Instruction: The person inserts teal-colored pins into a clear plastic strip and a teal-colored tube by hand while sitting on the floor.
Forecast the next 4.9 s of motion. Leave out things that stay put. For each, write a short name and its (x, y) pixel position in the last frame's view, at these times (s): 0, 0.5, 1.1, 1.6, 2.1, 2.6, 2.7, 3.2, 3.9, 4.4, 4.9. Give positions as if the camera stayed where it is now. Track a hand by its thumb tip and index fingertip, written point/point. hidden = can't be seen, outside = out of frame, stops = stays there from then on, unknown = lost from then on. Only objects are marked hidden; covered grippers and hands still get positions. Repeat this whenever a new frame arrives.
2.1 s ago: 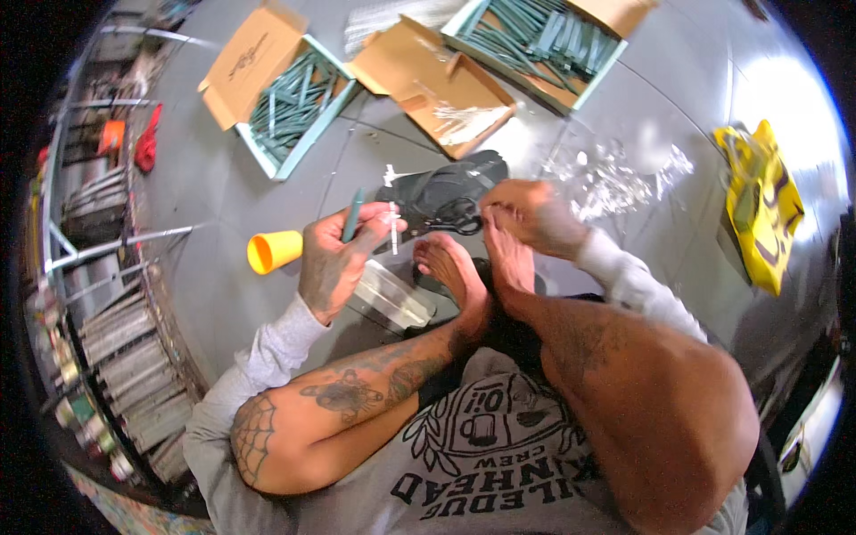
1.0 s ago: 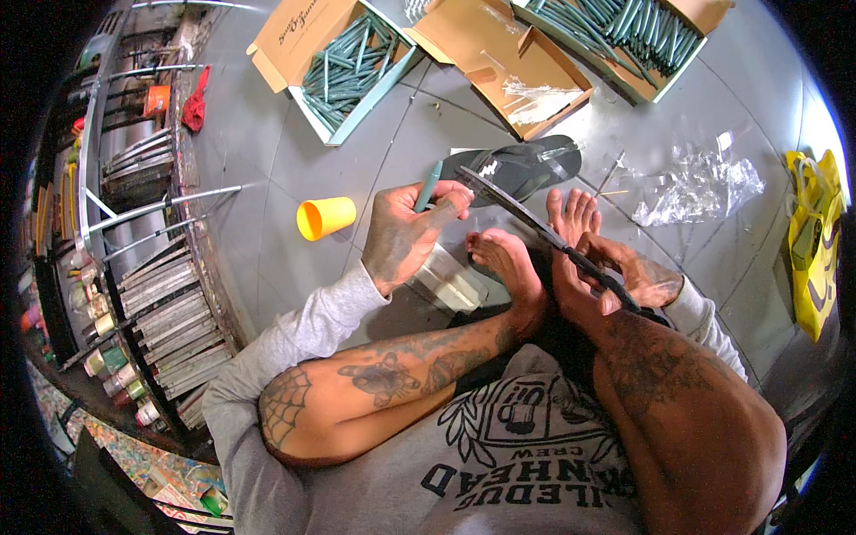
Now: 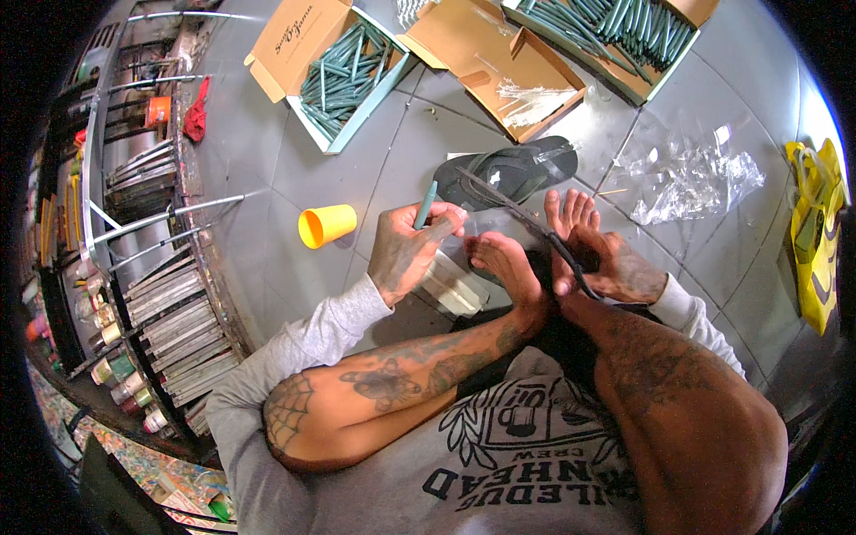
teal pen barrel: (424, 211) (423, 211) (446, 224) (450, 241) (478, 263) (441, 255) (400, 249) (352, 253) (384, 195) (386, 201) (377, 186)
black-handled scissors: (538, 229) (539, 198) (565, 222) (565, 222) (565, 222) (565, 222) (565, 222) (565, 222) hidden hidden hidden
clear sticker strip with white lettering: (465, 222) (458, 220) (479, 240) (488, 244) (504, 251) (534, 265) (503, 248) (426, 254) (455, 170) (465, 163) (457, 144)
left hand: (460, 215)/(462, 220) (459, 214)/(459, 218) (483, 236)/(479, 238) (487, 241)/(480, 242) (515, 257)/(500, 268) (530, 280)/(533, 241) (460, 266)/(474, 235) (426, 268)/(422, 274) (503, 192)/(490, 161) (492, 196)/(487, 185) (488, 195)/(486, 187)
right hand: (566, 282)/(574, 245) (576, 227)/(580, 209) (513, 164)/(513, 159) (567, 179)/(572, 169) (690, 508)/(693, 507) (802, 370)/(791, 325) (553, 349)/(597, 251) (453, 285)/(527, 313) (534, 179)/(510, 213) (532, 182)/(522, 189) (525, 201)/(509, 210)

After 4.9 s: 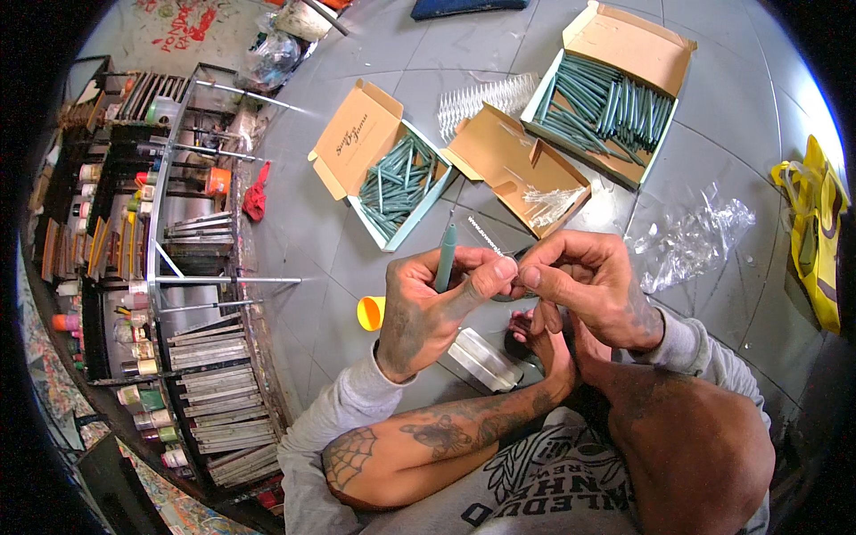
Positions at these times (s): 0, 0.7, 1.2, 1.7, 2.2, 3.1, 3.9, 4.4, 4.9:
teal pen barrel: (444, 265) (452, 279) (439, 273) (451, 284) (446, 281) (456, 289) (450, 288) (444, 278) (450, 275)
clear sticker strip with white lettering: (490, 241) (496, 246) (484, 240) (499, 249) (488, 242) (503, 254) (496, 253) (481, 242) (486, 240)
left hand: (507, 269)/(508, 267) (516, 279)/(517, 272) (505, 271)/(507, 265) (512, 278)/(504, 275) (512, 273)/(510, 270) (518, 282)/(507, 277) (511, 280)/(505, 277) (505, 269)/(504, 266) (509, 272)/(510, 277)
right hand: (530, 272)/(524, 282) (530, 272)/(530, 282) (535, 289)/(526, 280) (530, 301)/(536, 286) (541, 295)/(531, 280) (531, 304)/(536, 287) (534, 299)/(533, 289) (544, 291)/(532, 282) (539, 290)/(529, 289)

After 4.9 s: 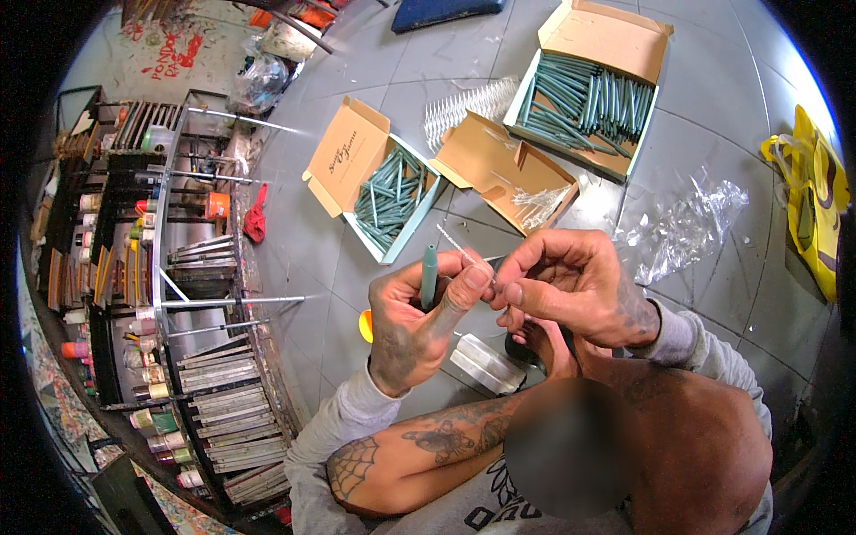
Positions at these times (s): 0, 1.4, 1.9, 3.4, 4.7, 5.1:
teal pen barrel: (428, 284) (430, 291) (429, 287) (426, 289) (427, 302) (422, 291)
clear sticker strip with white lettering: (460, 247) (468, 253) (460, 246) (460, 250) (465, 265) (458, 251)
left hand: (484, 276)/(488, 281) (488, 278)/(482, 279) (483, 273)/(489, 275) (477, 264)/(489, 267) (484, 278)/(486, 272) (481, 266)/(479, 262)
right hand: (516, 291)/(508, 291) (513, 302)/(514, 285) (521, 289)/(507, 284) (521, 297)/(514, 280) (518, 285)/(523, 271) (520, 284)/(520, 266)

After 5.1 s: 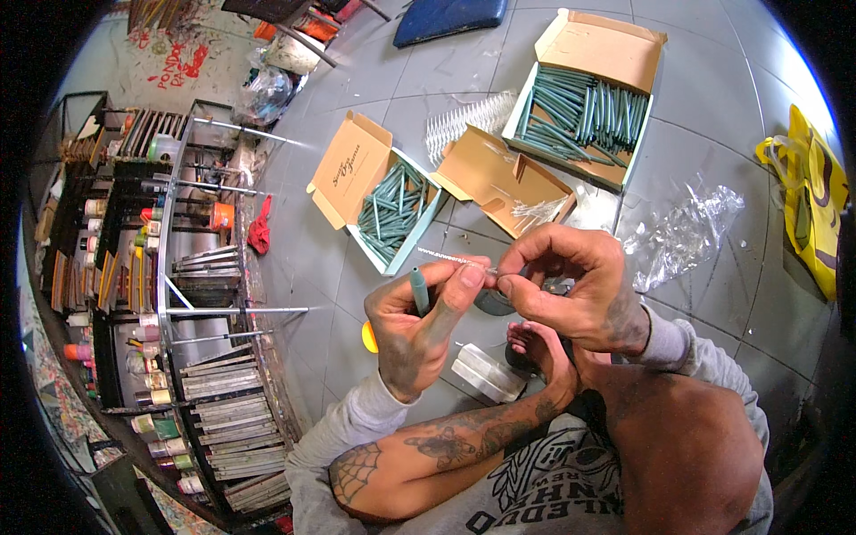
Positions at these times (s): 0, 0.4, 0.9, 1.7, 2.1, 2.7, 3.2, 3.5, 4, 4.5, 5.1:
teal pen barrel: (421, 297) (440, 310) (430, 312) (424, 306) (424, 307) (431, 301) (442, 308) (435, 322) (425, 324) (416, 325) (424, 296)
clear sticker strip with white lettering: (455, 259) (465, 245) (491, 244) (492, 245) (490, 246) (476, 265) (476, 337) (466, 354) (455, 360) (446, 361) (464, 291)
left hand: (477, 274)/(475, 270) (495, 288)/(486, 261) (497, 301)/(481, 274) (491, 294)/(484, 275) (487, 291)/(479, 278) (485, 310)/(481, 304) (443, 341)/(462, 341) (412, 365)/(440, 362) (404, 369)/(429, 368) (388, 368)/(414, 369) (435, 303)/(447, 308)
right hand: (514, 291)/(514, 273) (514, 285)/(521, 270) (512, 297)/(513, 274) (511, 292)/(514, 277) (510, 292)/(513, 277) (519, 297)/(515, 289) (506, 319)/(504, 329) (508, 322)/(505, 325) (531, 316)/(536, 314) (546, 309)/(552, 302) (562, 249)/(559, 226)

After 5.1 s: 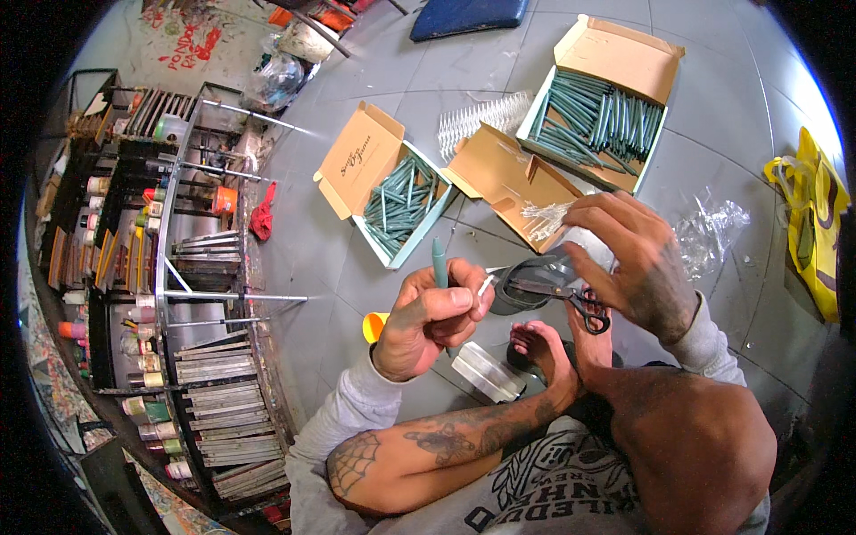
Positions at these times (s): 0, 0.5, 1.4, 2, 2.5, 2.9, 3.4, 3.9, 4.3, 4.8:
teal pen barrel: (443, 288) (457, 288) (503, 291) (498, 297) (457, 256) (452, 275) (468, 281) stops
clear sticker strip with white lettering: (484, 285) (509, 271) (543, 324) (549, 321) (538, 312) (520, 298) (493, 310) stops
left hand: (455, 295)/(464, 302) (472, 283)/(480, 294) (506, 312)/(490, 229) (499, 311)/(506, 267) (415, 259)/(430, 243) (425, 261)/(444, 243) (446, 271)/(462, 254) (452, 278)/(462, 253) (452, 281)/(464, 256) (451, 282)/(458, 251)
right hand: (581, 250)/(580, 227) (532, 283)/(534, 270) (561, 336)/(566, 325) (563, 341)/(569, 329) (549, 337)/(554, 317) (531, 300)/(526, 294) (499, 303)/(498, 305) (499, 294)/(495, 293) stops

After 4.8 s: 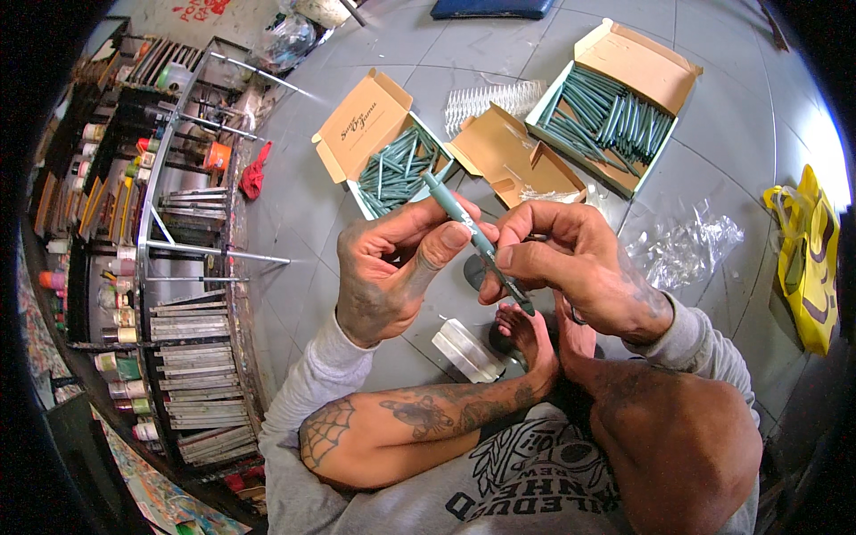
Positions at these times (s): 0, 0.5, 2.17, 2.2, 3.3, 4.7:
teal pen barrel: (480, 241) (480, 241) (497, 241) (496, 241) (503, 242) (497, 229)
clear sticker strip with white lettering: (499, 267) (499, 268) (510, 266) (510, 266) (512, 266) (509, 247)
left hand: (462, 235)/(471, 208) (462, 238)/(472, 212) (477, 233)/(501, 210) (479, 234)/(503, 209) (489, 236)/(508, 214) (475, 220)/(498, 196)
right hand: (506, 253)/(503, 256) (505, 253)/(502, 255) (519, 270)/(520, 267) (519, 270)/(520, 268) (520, 256)/(524, 255) (521, 243)/(526, 242)

